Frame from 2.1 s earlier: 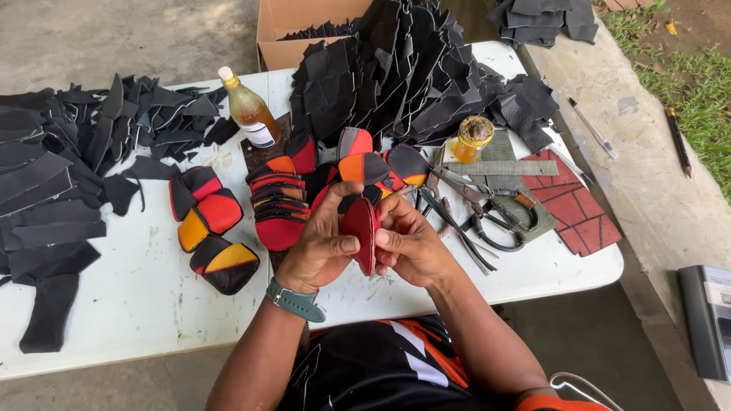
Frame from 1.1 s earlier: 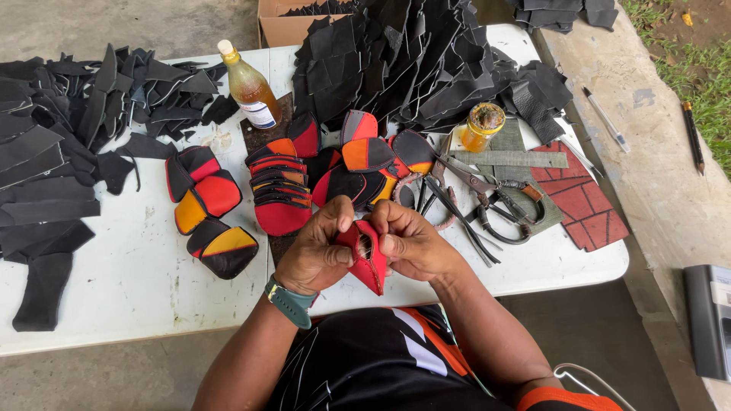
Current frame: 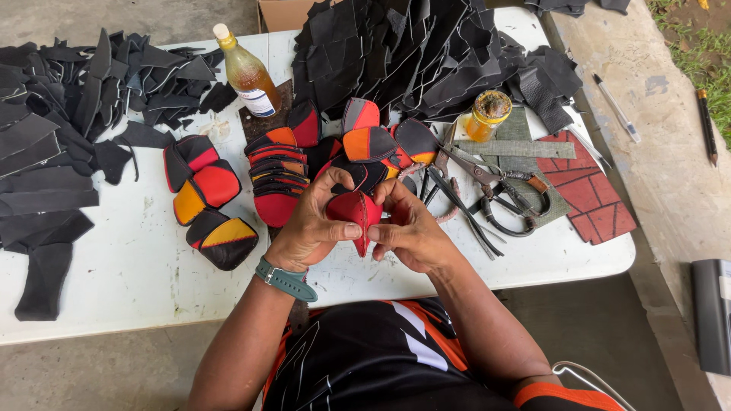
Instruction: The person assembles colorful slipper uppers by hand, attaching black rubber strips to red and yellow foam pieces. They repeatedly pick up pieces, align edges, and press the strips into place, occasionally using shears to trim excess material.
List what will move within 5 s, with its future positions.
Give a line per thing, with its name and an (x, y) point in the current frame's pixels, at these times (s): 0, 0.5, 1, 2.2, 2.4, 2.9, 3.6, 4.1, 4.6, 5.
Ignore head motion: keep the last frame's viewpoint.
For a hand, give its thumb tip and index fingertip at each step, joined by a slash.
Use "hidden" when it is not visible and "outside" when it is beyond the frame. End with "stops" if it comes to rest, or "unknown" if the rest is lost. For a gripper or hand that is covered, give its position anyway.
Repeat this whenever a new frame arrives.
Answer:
red stitched fabric piece: (356, 218) (353, 214) (355, 211) (359, 236) (366, 242) (371, 233) (372, 224) (367, 215) stops
left hand: (354, 231)/(349, 184) (350, 231)/(344, 187) (348, 212)/(336, 183) (350, 243)/(359, 206) (359, 241)/(361, 212) (363, 234)/(356, 204) (368, 221)/(359, 201) (360, 218)/(362, 196) (367, 227)/(362, 194) (368, 235)/(362, 194)
right hand: (369, 232)/(377, 201) (361, 233)/(375, 201) (367, 224)/(375, 196) (378, 242)/(374, 204) (377, 235)/(378, 209) (382, 234)/(388, 205) (378, 225)/(386, 203) (383, 221)/(388, 195) (379, 226)/(386, 196) (369, 238)/(380, 204)

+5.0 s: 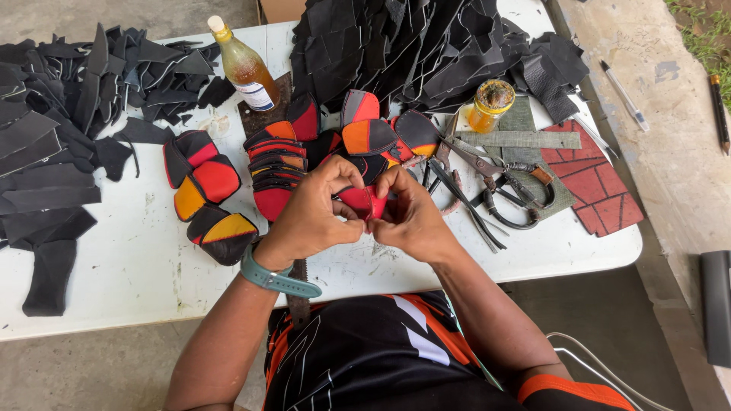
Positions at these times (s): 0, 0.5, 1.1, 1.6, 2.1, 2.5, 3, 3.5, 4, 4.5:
red stitched fabric piece: (364, 204) (362, 216) (362, 218) (362, 222) (355, 237) (353, 164) (363, 183) (361, 196) (367, 223) (409, 256)
left hand: (368, 226)/(362, 184) (363, 242)/(359, 194) (365, 246)/(366, 201) (358, 244)/(365, 204) (352, 251)/(362, 209) (347, 200)/(335, 158) (352, 198)/(337, 149) (355, 216)/(353, 167) (358, 240)/(363, 180) (395, 271)/(378, 221)
right hand: (370, 229)/(381, 195) (374, 239)/(377, 206) (371, 242)/(373, 207) (366, 241)/(365, 207) (370, 244)/(361, 210) (402, 191)/(419, 141) (372, 236)/(379, 174) (365, 230)/(373, 183) (385, 223)/(361, 168) (433, 252)/(391, 191)

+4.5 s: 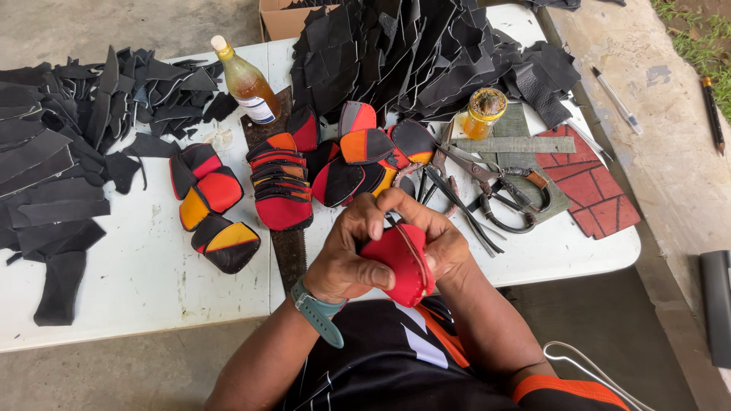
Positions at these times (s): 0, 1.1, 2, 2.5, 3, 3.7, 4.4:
red stitched fabric piece: (400, 263) (357, 205) (349, 223) (352, 218) (350, 223) (349, 225) (355, 256)
left hand: (384, 277)/(369, 229) (359, 228)/(352, 175) (348, 238)/(351, 192) (353, 236)/(350, 189) (355, 244)/(351, 197) (350, 233)/(346, 197) (353, 258)/(356, 244)
right hand: (424, 258)/(383, 201) (373, 231)/(384, 193) (374, 246)/(367, 215) (370, 240)/(366, 210) (368, 247)/(368, 215) (367, 227)/(366, 215) (375, 273)/(367, 224)

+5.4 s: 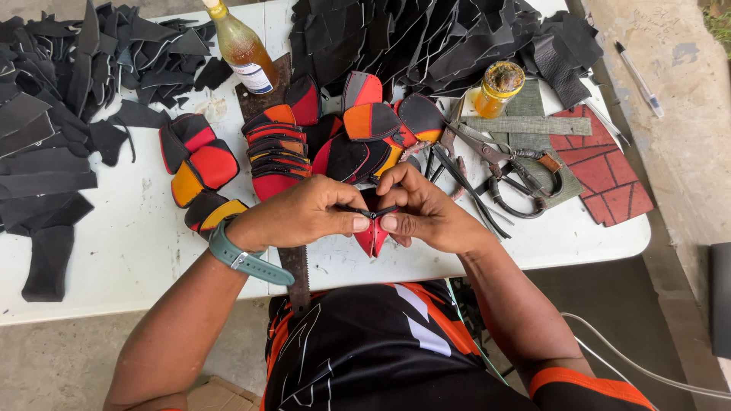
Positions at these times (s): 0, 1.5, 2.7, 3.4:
red stitched fabric piece: (370, 231) (371, 216) (363, 196) (361, 191)
left hand: (364, 225)/(362, 227) (371, 233)/(365, 195) (355, 198)/(349, 171) (366, 201)/(358, 180)
right hand: (386, 224)/(384, 194) (383, 234)/(384, 190) (382, 199)/(386, 172) (375, 207)/(382, 175)

